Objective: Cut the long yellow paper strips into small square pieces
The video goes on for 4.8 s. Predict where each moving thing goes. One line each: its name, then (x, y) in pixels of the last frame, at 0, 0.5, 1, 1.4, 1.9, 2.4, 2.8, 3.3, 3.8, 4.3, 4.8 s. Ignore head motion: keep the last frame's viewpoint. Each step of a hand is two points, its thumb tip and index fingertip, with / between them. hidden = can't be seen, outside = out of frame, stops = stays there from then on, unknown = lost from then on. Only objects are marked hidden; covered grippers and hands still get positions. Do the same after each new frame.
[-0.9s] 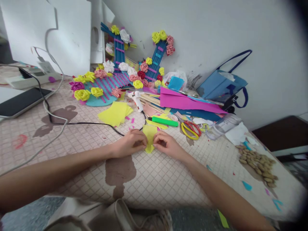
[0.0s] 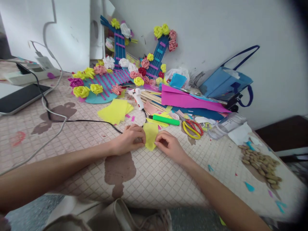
left hand: (144, 144)/(144, 145) (145, 145)/(144, 146) (147, 143)/(144, 144) (146, 143)/(145, 143) (146, 143)/(145, 143) (146, 143)/(146, 142) (147, 143)/(146, 143) (149, 149)/(147, 143) (147, 154)/(147, 142) (144, 147)/(146, 146) (144, 145)/(144, 146)
right hand: (156, 143)/(157, 145) (156, 144)/(156, 146) (155, 144)/(155, 146) (155, 144)/(156, 146) (155, 144)/(155, 146) (155, 145)/(155, 146) (155, 145)/(153, 145) (154, 148)/(153, 145) (156, 148)/(154, 141) (158, 150)/(158, 150) (158, 149)/(159, 150)

